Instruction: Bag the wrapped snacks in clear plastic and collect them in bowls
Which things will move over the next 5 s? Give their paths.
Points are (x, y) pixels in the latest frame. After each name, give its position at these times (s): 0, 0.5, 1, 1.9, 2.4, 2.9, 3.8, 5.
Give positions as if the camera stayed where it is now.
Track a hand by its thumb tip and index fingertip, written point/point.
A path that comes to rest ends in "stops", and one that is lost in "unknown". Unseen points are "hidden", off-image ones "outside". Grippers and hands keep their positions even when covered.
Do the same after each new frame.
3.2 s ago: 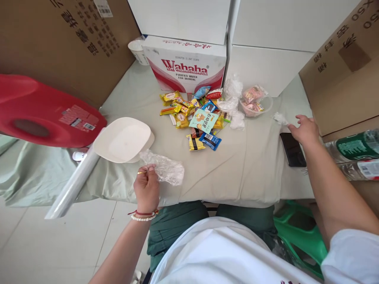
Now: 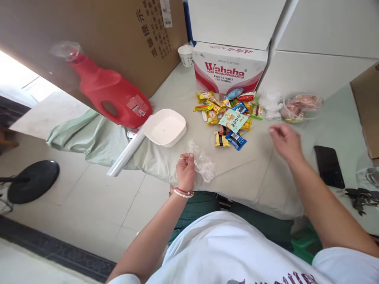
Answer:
clear plastic sheet: (203, 163) (239, 173) (240, 166) (245, 165) (236, 173) (245, 167) (239, 168) (232, 166)
left hand: (192, 154)/(191, 158) (206, 157)/(204, 162) (201, 153)/(199, 157) (216, 174)/(213, 167) (204, 168)/(202, 181) (229, 176)/(221, 178) (211, 180)/(217, 182) (208, 171)/(210, 156)
right hand: (270, 131)/(268, 130) (228, 175)/(220, 162) (254, 176)/(254, 178) (249, 166)/(247, 167) (256, 160)/(257, 166) (256, 163)/(256, 169) (251, 166)/(249, 169) (254, 166)/(253, 163)

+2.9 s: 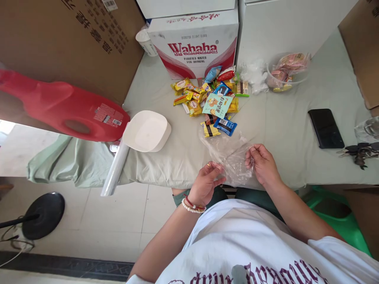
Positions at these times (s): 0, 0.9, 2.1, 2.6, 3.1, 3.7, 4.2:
clear plastic sheet: (230, 158) (226, 159) (221, 157) (213, 160) (217, 168) (211, 166) (211, 166)
mint green snack packet: (217, 105) (217, 105) (217, 105) (210, 104) (222, 146) (217, 158) (222, 160)
left hand: (223, 166)/(217, 170) (208, 173)/(215, 173) (204, 165)/(202, 149) (204, 165)/(201, 149) (208, 169)/(203, 154) (199, 173)/(199, 158) (205, 162)/(207, 147)
right hand: (249, 145)/(251, 151) (245, 149)/(245, 152) (250, 148)/(248, 144) (215, 115)/(212, 102) (233, 142)/(232, 145) (224, 170)/(214, 158) (230, 173)/(219, 161)

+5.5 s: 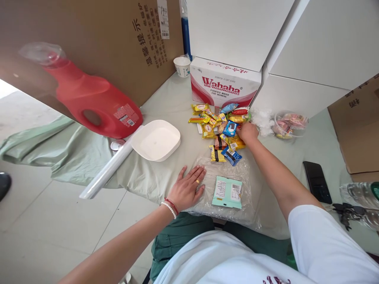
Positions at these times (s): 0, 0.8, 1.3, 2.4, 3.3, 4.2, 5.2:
mint green snack packet: (227, 192) (227, 192) (227, 192) (227, 192) (227, 192) (227, 192) (217, 197)
red snack packet: hidden (253, 162) (222, 191) (223, 181) (222, 189) (222, 189) (217, 192)
left hand: (204, 186)/(208, 171) (203, 185)/(208, 170) (204, 185)/(209, 170) (204, 186)/(209, 170) (199, 208)/(202, 202) (199, 178)/(191, 164) (193, 184)/(196, 180)
right hand: (237, 128)/(244, 127) (254, 163)/(255, 161) (223, 200)/(218, 182) (221, 188)/(216, 174) (244, 196)/(244, 207) (222, 164)/(218, 159) (220, 175)/(218, 174)

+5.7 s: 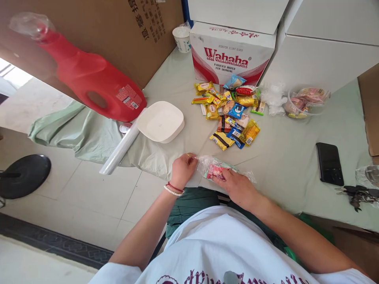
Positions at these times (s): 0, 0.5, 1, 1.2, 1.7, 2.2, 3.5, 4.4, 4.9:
clear plastic sheet: (220, 170) (223, 171) (221, 170) (217, 170) (225, 166) (227, 172) (302, 99) (309, 100) (309, 100)
mint green snack packet: (221, 171) (222, 170) (222, 170) (220, 172) (223, 165) (221, 168) (302, 99) (309, 100) (309, 100)
clear plastic sheet: hidden hidden hidden hidden hidden hidden hidden (275, 104) (267, 145)
left hand: (196, 160)/(197, 159) (206, 148)/(205, 143) (203, 164)/(198, 167) (202, 162)/(194, 156) (224, 175)/(227, 171) (222, 183)/(229, 173) (193, 161)/(197, 159) (192, 164)/(197, 160) (207, 162)/(209, 158)
right hand: (225, 183)/(210, 177) (221, 182)/(211, 177) (222, 182)/(210, 175) (226, 188)/(215, 174) (227, 184)/(219, 179) (237, 175)/(236, 177) (316, 93)/(309, 91) (275, 118)/(271, 117) (274, 150)/(278, 147)

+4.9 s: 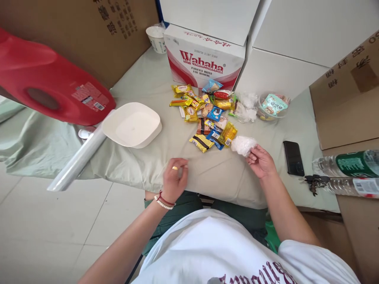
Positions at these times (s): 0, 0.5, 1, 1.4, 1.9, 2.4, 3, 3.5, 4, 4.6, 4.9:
clear plastic sheet: (243, 145) (222, 153) (201, 151) (205, 155) (212, 165) (213, 167) (216, 168) (211, 163) (215, 164) (210, 169) (207, 177)
left hand: (186, 166)/(189, 161) (221, 158)/(221, 153) (197, 154)/(202, 156) (200, 159)/(201, 155) (190, 157)/(188, 161) (211, 172)/(205, 172) (191, 173)/(187, 172) (191, 173)/(192, 174) (206, 178)/(200, 172) (190, 162)/(190, 167) (193, 169)/(190, 167)

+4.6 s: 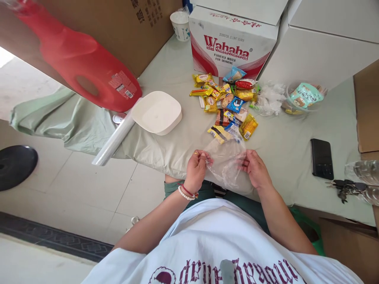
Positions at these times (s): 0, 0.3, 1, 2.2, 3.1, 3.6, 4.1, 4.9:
clear plastic sheet: (226, 160) (224, 168) (223, 162) (227, 163) (228, 164) (224, 163) stops
green-edged cracker packet: (255, 99) (255, 99) (255, 99) (255, 99) (255, 99) (255, 99) (245, 118) (224, 156)
left hand: (209, 151)/(208, 156) (210, 158)/(207, 157) (202, 148)/(201, 157) (197, 167)/(202, 159) (203, 161)/(208, 147) stops
right hand: (245, 151)/(243, 153) (230, 155)/(231, 147) (234, 146)/(235, 143) (256, 181)/(248, 183) (208, 174)/(205, 173) (264, 101)/(263, 101) unknown

